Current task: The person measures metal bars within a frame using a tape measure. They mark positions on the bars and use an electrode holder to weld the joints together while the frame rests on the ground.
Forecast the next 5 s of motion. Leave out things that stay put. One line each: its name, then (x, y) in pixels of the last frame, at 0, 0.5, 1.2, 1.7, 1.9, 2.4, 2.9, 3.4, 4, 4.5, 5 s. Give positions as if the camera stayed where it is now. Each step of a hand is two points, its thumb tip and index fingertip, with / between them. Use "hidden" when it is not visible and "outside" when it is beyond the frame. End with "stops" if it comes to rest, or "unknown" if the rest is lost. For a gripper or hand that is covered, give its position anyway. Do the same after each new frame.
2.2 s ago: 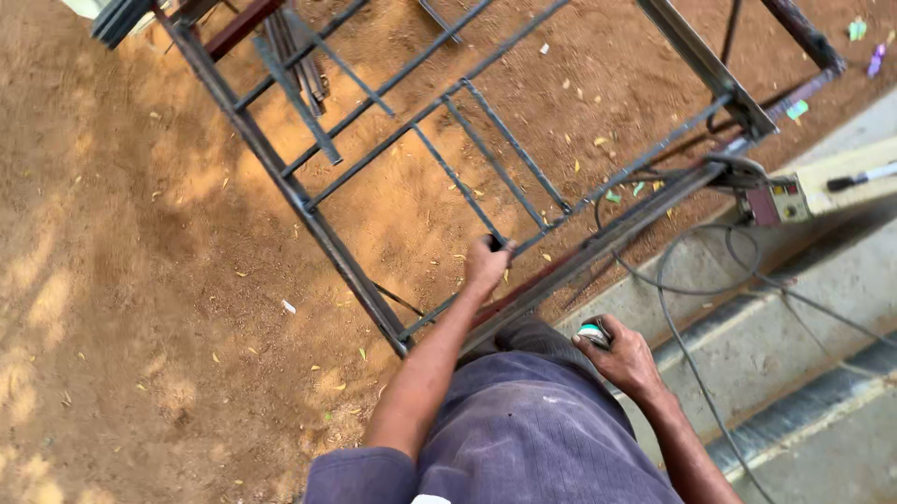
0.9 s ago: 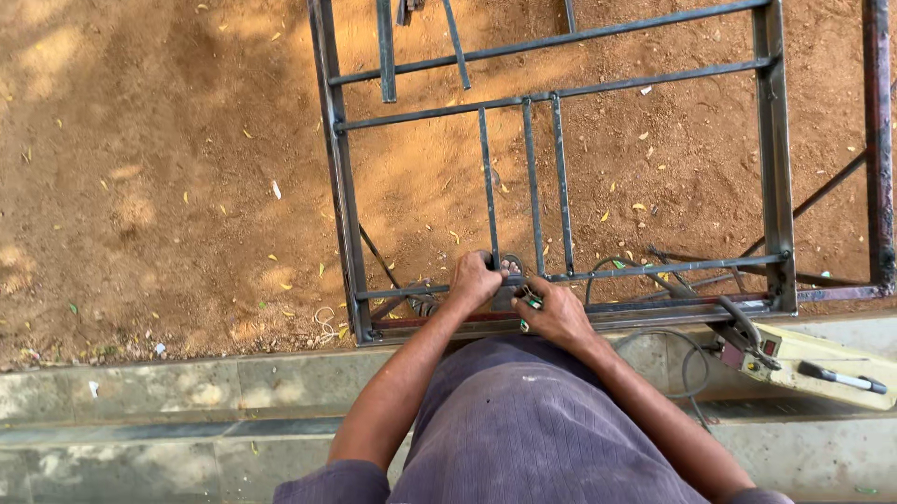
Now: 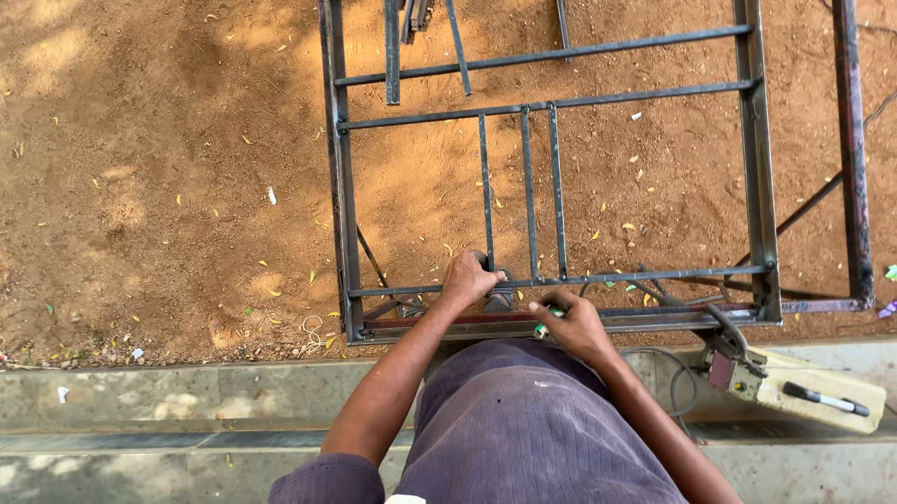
green and white tape measure: (554, 312) (563, 268) (520, 137) hidden hidden hidden (570, 187) (582, 212) (602, 251) (676, 135) (650, 127)
right hand: (534, 307)/(540, 304) (555, 249)/(552, 245) (506, 132)/(509, 131) (482, 125)/(490, 118) (482, 125)/(489, 124) (487, 110)/(497, 108) (570, 141)/(551, 136) (728, 213)/(708, 265) (607, 241)/(575, 262) (634, 143)/(639, 130) (626, 129)/(633, 125)

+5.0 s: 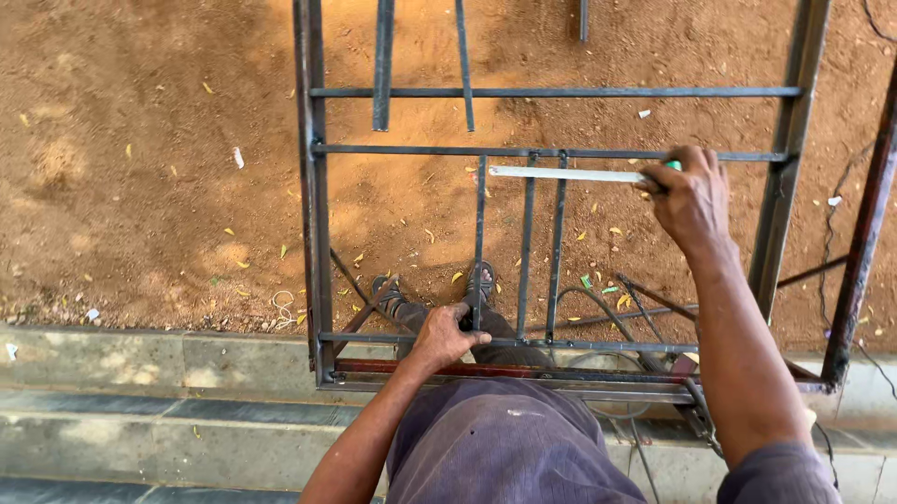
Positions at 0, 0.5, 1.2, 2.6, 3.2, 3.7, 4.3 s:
green and white tape measure: (664, 175) (658, 170) (666, 186) (610, 325) (536, 334) stops
loose square steel bar: (464, 59) (464, 59) (464, 59) (464, 59) (464, 59) (462, 57) (489, 100)
left hand: (489, 341)/(469, 324) (489, 343)/(470, 325) (489, 339)/(470, 310) (483, 336)/(472, 316) (484, 337)/(472, 318) (488, 337)/(468, 303) (488, 328)/(471, 294)
right hand: (640, 184)/(648, 179) (633, 178)/(639, 173) (636, 196)/(642, 188) (596, 327)/(597, 301) (531, 339)/(533, 311) (466, 115)/(494, 78) (503, 155)/(493, 145)

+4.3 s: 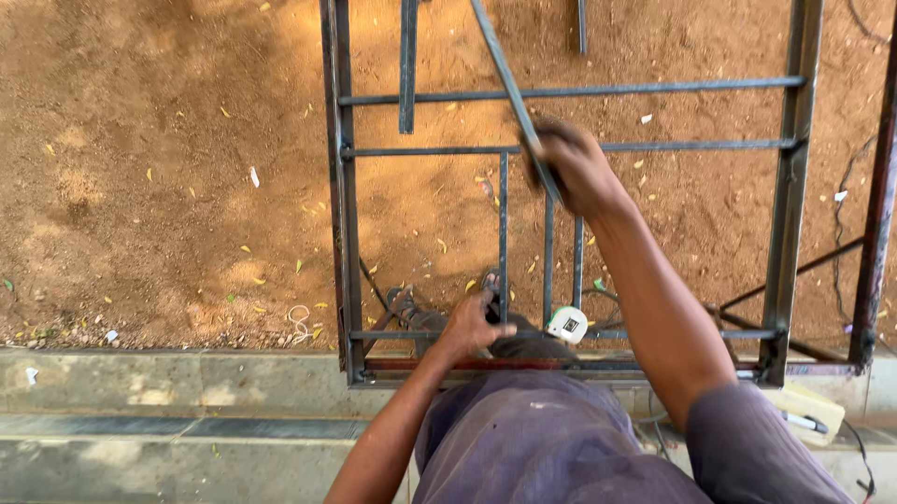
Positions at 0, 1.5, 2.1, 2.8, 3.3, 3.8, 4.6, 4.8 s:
loose square steel bar: (513, 95) (540, 396) (535, 394) (532, 394) (531, 392) (530, 375) (525, 388) (525, 385)
left hand: (513, 324)/(493, 292) (512, 143)/(512, 146) stops
right hand: (528, 146)/(516, 139) (538, 370)/(524, 377) (541, 374)/(526, 378) (538, 372)/(527, 387) (538, 375)/(530, 400) (535, 407)/(544, 364) (540, 434)/(542, 396) (538, 432)/(542, 393)

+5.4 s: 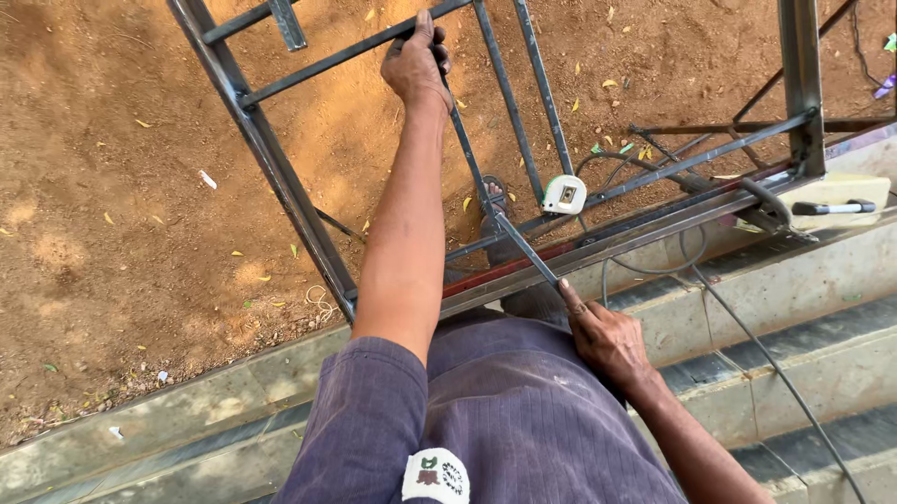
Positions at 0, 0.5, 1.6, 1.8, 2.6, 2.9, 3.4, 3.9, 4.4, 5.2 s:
green and white tape measure: (565, 195) (565, 195) (565, 195) (565, 195) (565, 195) (565, 195) (565, 195) (565, 195) (565, 195) (592, 148)
loose square steel bar: (551, 277) (557, 264) (571, 204) (566, 189) (502, 85) (500, 82) (500, 85) outside outside outside
left hand: (424, 6)/(430, 16) (428, 10)/(432, 21) (505, 241)/(490, 222) (508, 235)/(491, 215) (508, 235)/(489, 217) (508, 234)/(487, 218) (505, 235)/(487, 214) (505, 236)/(489, 220) (505, 238)/(490, 224) (485, 203)/(468, 195)
right hand: (571, 317)/(564, 280) (569, 309)/(570, 266) (592, 263)/(596, 216) (590, 252)/(592, 205) (526, 138)/(515, 91) (524, 136)/(515, 87) (522, 132)/(516, 83) outside outside (573, 174)/(587, 139)

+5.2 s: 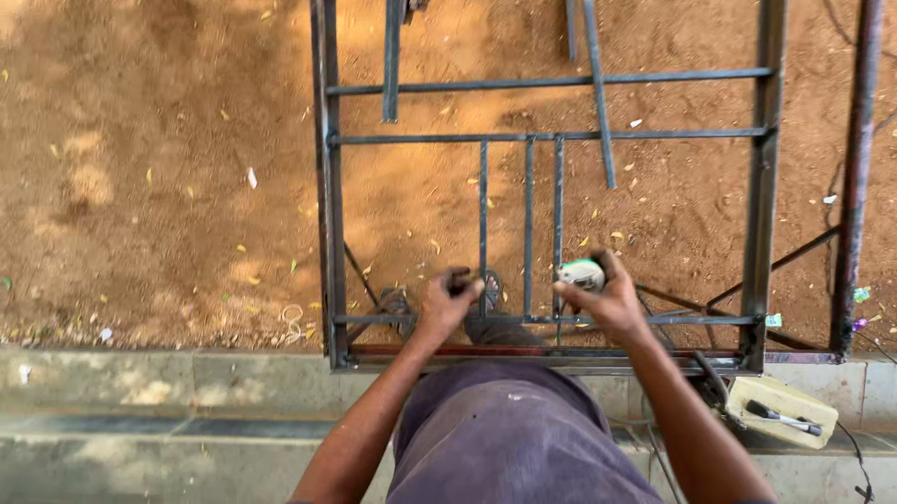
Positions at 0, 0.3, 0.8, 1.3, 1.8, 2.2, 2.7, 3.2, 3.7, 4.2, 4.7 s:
green and white tape measure: (580, 276) (536, 304) (635, 303) (600, 303) (599, 302) (604, 228) (609, 176) (601, 161) (600, 160) (593, 166) (540, 219)
left hand: (481, 286)/(469, 274) (506, 302)/(501, 315) (470, 294)/(462, 292) (490, 316)/(478, 300) (488, 317)/(477, 304) (489, 316)/(474, 298) (490, 321)/(479, 296) (488, 324)/(475, 304) stops
right hand: (559, 290)/(579, 267) (531, 320)/(536, 288) (618, 313)/(611, 299) (585, 314)/(584, 302) (586, 313)/(583, 301) (583, 233)/(586, 225) (589, 182)/(594, 173) (588, 169)/(587, 162) (587, 169)/(585, 164) (580, 175)/(581, 154) (534, 228)/(533, 205)

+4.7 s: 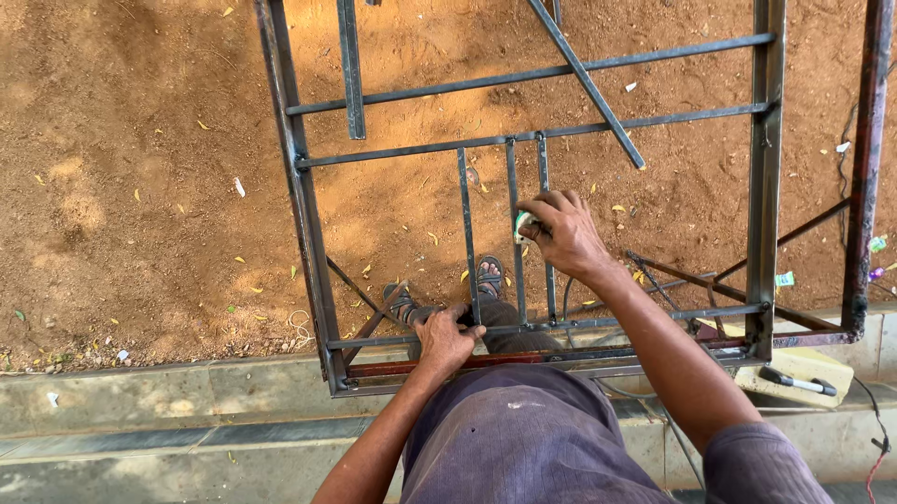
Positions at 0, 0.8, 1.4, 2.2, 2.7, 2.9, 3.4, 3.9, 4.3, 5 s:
green and white tape measure: (527, 225) (534, 224) (534, 224) (534, 224) (534, 224) (534, 224) (534, 224) (534, 224) (537, 225) (588, 171)
loose square steel bar: (586, 80) (580, 63) (504, 252) (501, 254) (498, 257) (499, 253) (575, 130) (606, 84) (608, 94) (608, 94)
left hand: (484, 330)/(471, 312) (479, 258)/(465, 245) (464, 144)/(472, 151) (466, 145)/(470, 147) (467, 144)/(471, 148) (466, 145)/(469, 150) (465, 146)/(470, 148) (464, 144)/(471, 150) (469, 174)/(454, 173) (456, 187)/(458, 196)
right hand: (522, 234)/(519, 209) (583, 109)/(598, 113) (504, 286)/(506, 259) (498, 281)/(501, 257) (499, 279)/(500, 260) (498, 278)/(498, 260) (579, 172)/(587, 160) (566, 166)/(578, 147) (520, 250)/(534, 213) (566, 180)/(566, 169)

